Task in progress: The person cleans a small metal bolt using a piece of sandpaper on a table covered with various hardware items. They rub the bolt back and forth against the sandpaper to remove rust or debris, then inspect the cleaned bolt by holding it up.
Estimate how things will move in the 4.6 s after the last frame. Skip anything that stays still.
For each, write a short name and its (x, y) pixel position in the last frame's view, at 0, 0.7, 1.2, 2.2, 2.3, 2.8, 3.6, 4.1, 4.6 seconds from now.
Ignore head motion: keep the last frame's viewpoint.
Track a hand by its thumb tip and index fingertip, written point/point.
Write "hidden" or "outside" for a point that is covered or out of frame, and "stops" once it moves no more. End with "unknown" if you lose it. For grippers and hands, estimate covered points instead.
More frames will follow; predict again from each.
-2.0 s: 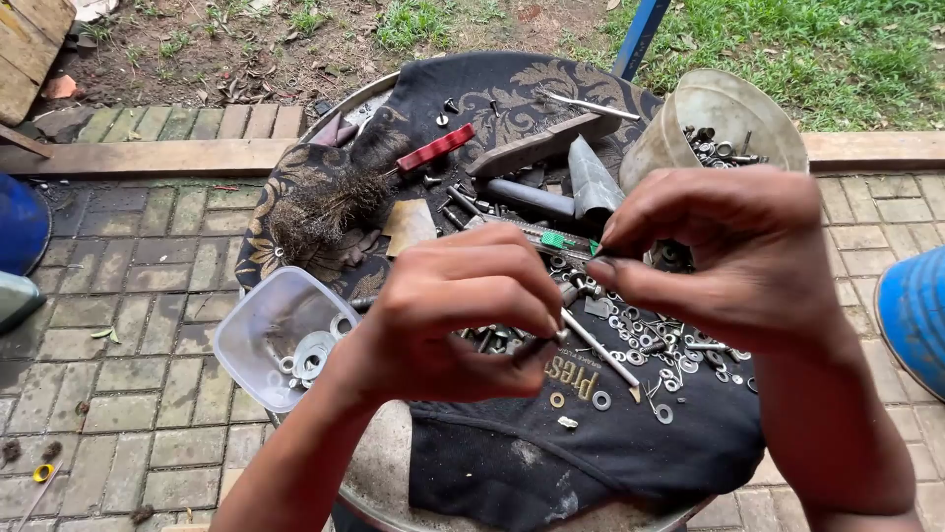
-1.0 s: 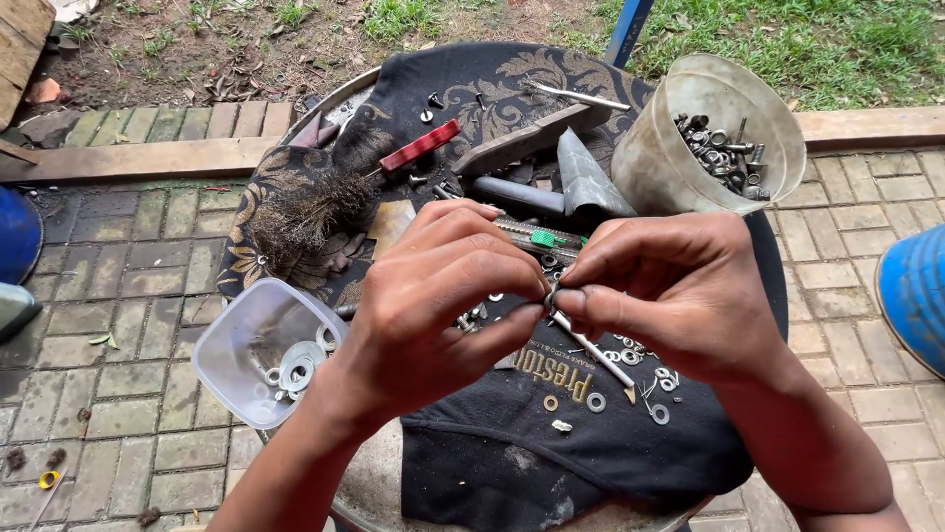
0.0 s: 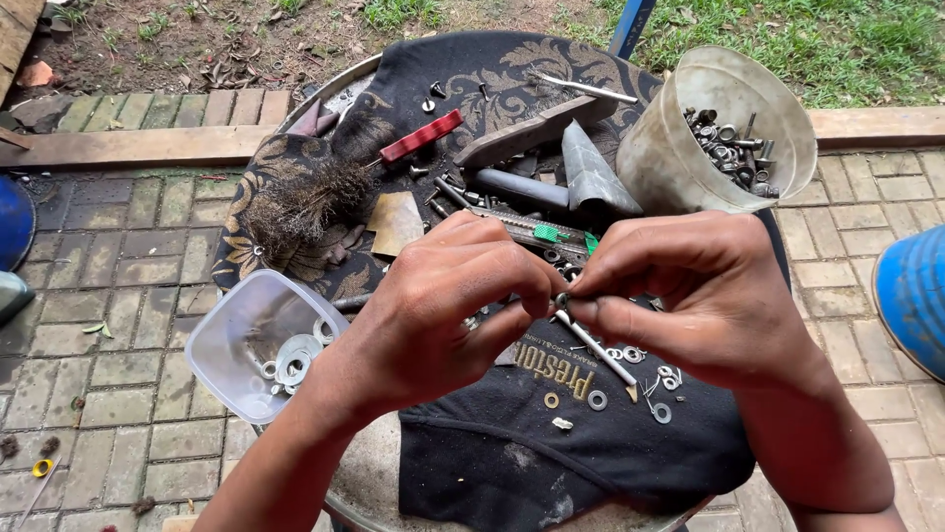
gray sandpaper sheet: (591, 173) (591, 173) (591, 173) (591, 173) (591, 173) (582, 169) (518, 251) (504, 468) (501, 485)
small metal bolt: (561, 300) (560, 306) (557, 313) (531, 264) (516, 240) (505, 232) hidden hidden hidden
left hand: (543, 289)/(539, 308) (544, 291)/(539, 310) (547, 297)/(542, 311) (534, 261)/(536, 254) (512, 242)/(534, 213) (514, 240)/(502, 224) (502, 248)/(508, 175) (471, 437)/(493, 422) (454, 514)/(490, 464)
right hand: (571, 311)/(578, 297) (574, 315)/(640, 296) (565, 322)/(641, 310) (571, 244)/(589, 216) (558, 246)/(553, 235) (576, 177)/(581, 163) (532, 239)/(556, 234) (566, 426)/(535, 403) (570, 430)/(530, 420)

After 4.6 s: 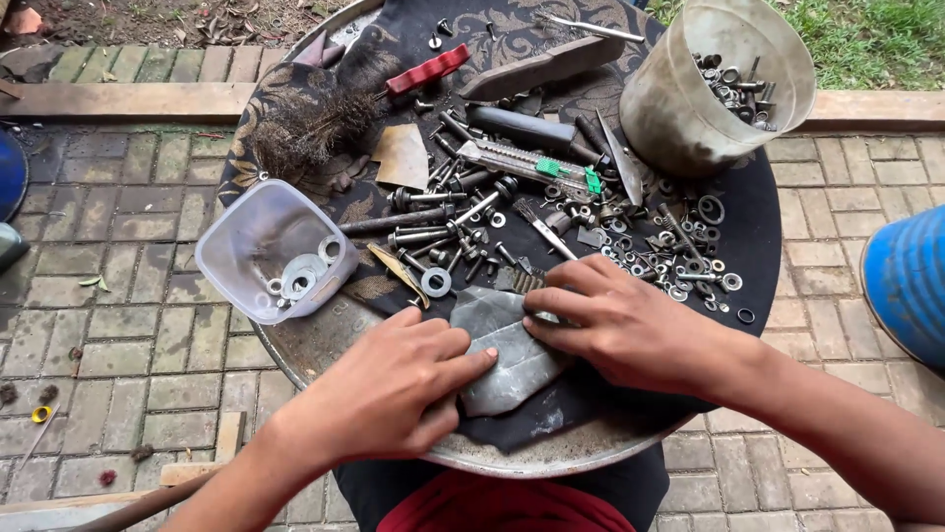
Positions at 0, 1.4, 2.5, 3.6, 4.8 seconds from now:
gray sandpaper sheet: (502, 352) (478, 368) (517, 346) (529, 340) (536, 348)
left hand: (453, 411)/(488, 367) (481, 312)/(478, 313) (484, 334)/(497, 352) (481, 362)/(502, 368) (482, 336)/(501, 345)
right hand: (564, 337)/(527, 327) (507, 363)/(498, 303) (509, 327)/(517, 293) (531, 292)/(547, 279) (514, 341)/(519, 335)

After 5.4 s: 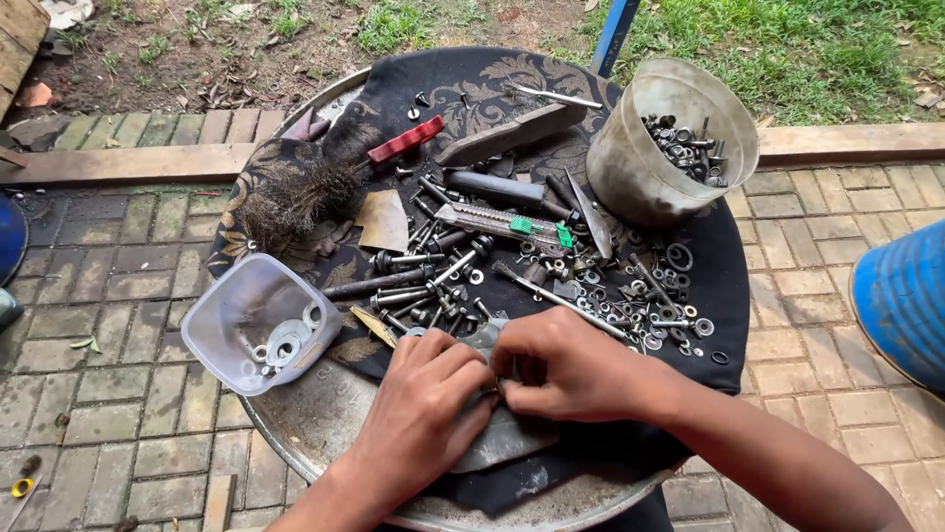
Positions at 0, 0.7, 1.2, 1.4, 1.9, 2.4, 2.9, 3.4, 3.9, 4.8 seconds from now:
gray sandpaper sheet: (505, 426) (478, 402) (470, 409) (475, 410) (466, 404) (467, 405) (465, 408) (478, 407) (470, 407) (495, 409)
left hand: (495, 397)/(484, 386) (495, 431)/(492, 348) (492, 432)/(487, 356) (496, 433)/(488, 349) (494, 438)/(486, 349) (492, 442)/(487, 348) (499, 442)/(487, 348) stops
right hand: (513, 385)/(504, 381) (489, 418)/(506, 406) (490, 412)/(502, 402) (491, 405)/(492, 390) (496, 427)/(499, 422) (480, 440)/(478, 419) (493, 427)/(485, 414) (505, 401)/(486, 392) (488, 417)/(491, 409) (500, 380)/(494, 368)

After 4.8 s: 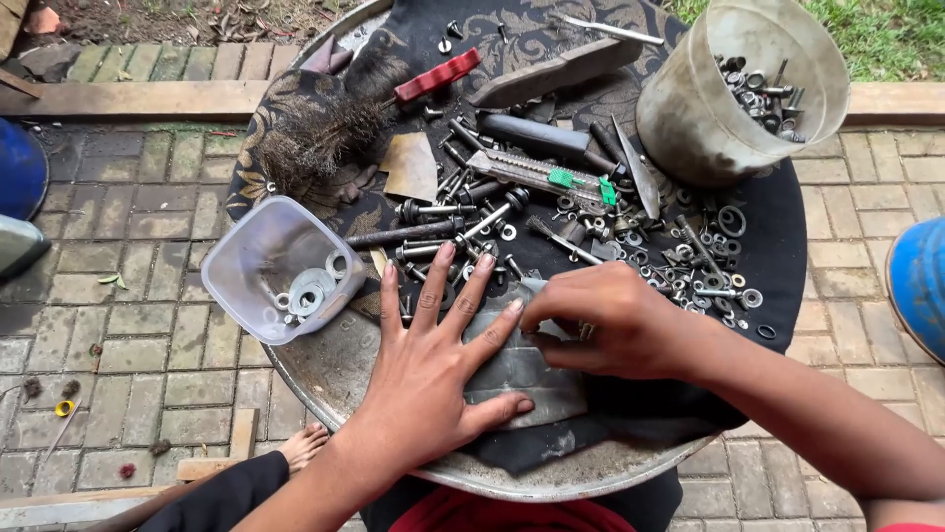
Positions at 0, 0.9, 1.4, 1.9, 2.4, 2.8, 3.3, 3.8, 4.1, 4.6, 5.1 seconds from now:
gray sandpaper sheet: (524, 369) (524, 359) (524, 364) (521, 364) (523, 360) (530, 353) (548, 385) stops
small metal bolt: hidden (596, 317) (539, 342) (541, 350) (548, 311) (562, 250) (573, 225) hidden hidden hidden hidden
small metal bolt: (514, 267) (514, 267) (514, 267) (514, 267) (514, 267) (514, 267) (514, 267) (514, 267) (514, 272) (509, 271) (563, 297)
left hand: (529, 405)/(522, 304) (530, 408)/(520, 309) (528, 406)/(519, 308) (529, 403)/(522, 306) (528, 405)/(518, 304) (530, 391)/(517, 317) (531, 388)/(524, 351) (533, 393)/(522, 351) (532, 396)/(521, 353) (532, 390)/(519, 348) (532, 408)/(514, 349)
right hand: (533, 341)/(528, 328) (601, 293)/(590, 317) (546, 359)/(539, 339) (545, 372)/(540, 351) (533, 326)/(561, 306) (556, 261)/(564, 247) (574, 229)/(584, 224) (523, 288)/(537, 268) (524, 274)/(529, 269) (511, 272)/(519, 265) (575, 294)/(560, 307)

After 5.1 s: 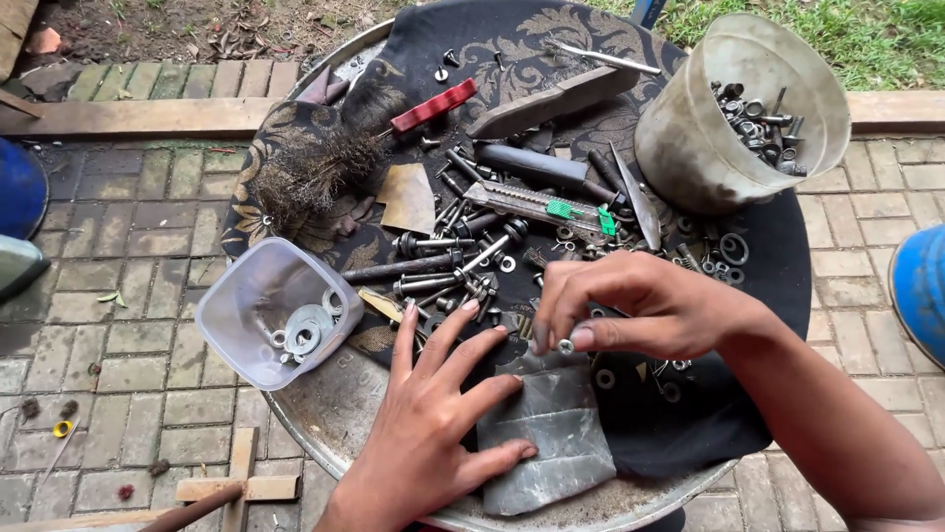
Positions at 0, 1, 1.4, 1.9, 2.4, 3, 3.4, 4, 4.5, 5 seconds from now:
gray sandpaper sheet: (548, 432) (509, 428) (522, 438) (514, 431) (548, 426) stops
small metal bolt: (565, 346) hidden hidden hidden (554, 365) (549, 382) (529, 323) (534, 319) stops
left hand: (535, 448)/(517, 387) (526, 449)/(523, 382) (532, 465)/(524, 381) (528, 467)/(524, 382) (535, 466)/(528, 378) (533, 467)/(527, 379) (520, 409)/(501, 370) stops
right hand: (577, 345)/(562, 353) (533, 451)/(539, 447) (531, 413)/(541, 409) (524, 430)/(548, 422) (565, 377)/(572, 356) (544, 381)/(545, 375) (536, 314)/(537, 301) (495, 326)/(501, 297) (563, 300)/(553, 306) (568, 293)/(554, 295)

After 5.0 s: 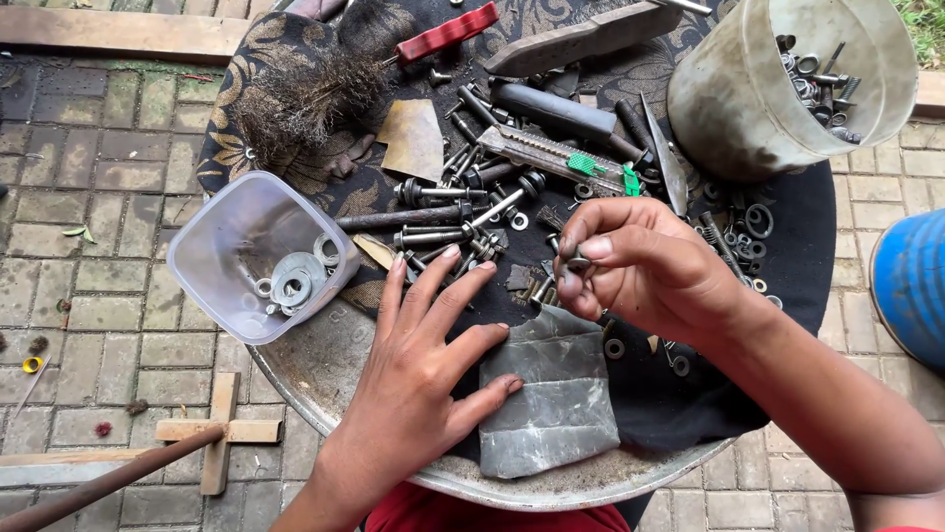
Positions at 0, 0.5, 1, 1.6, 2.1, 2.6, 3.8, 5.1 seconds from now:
gray sandpaper sheet: (548, 393) (549, 396) (548, 401) (540, 407) (538, 415) (524, 423) (546, 394) (523, 431)
small metal bolt: (576, 263) (528, 333) hidden hidden hidden hidden (601, 371) hidden
left hand: (517, 379)/(504, 337) (525, 391)/(515, 317) (530, 396)/(532, 317) (526, 401)/(531, 317) (526, 399)/(532, 317) (520, 408)/(530, 321) (528, 427)/(528, 319) (525, 425)/(529, 317)
right hand: (587, 254)/(570, 256) (536, 333)/(531, 327) (528, 364)/(539, 356) (526, 357)/(547, 357) (520, 352)/(545, 355) (521, 377)/(540, 374) (615, 375)/(614, 356) (512, 397)/(540, 391)

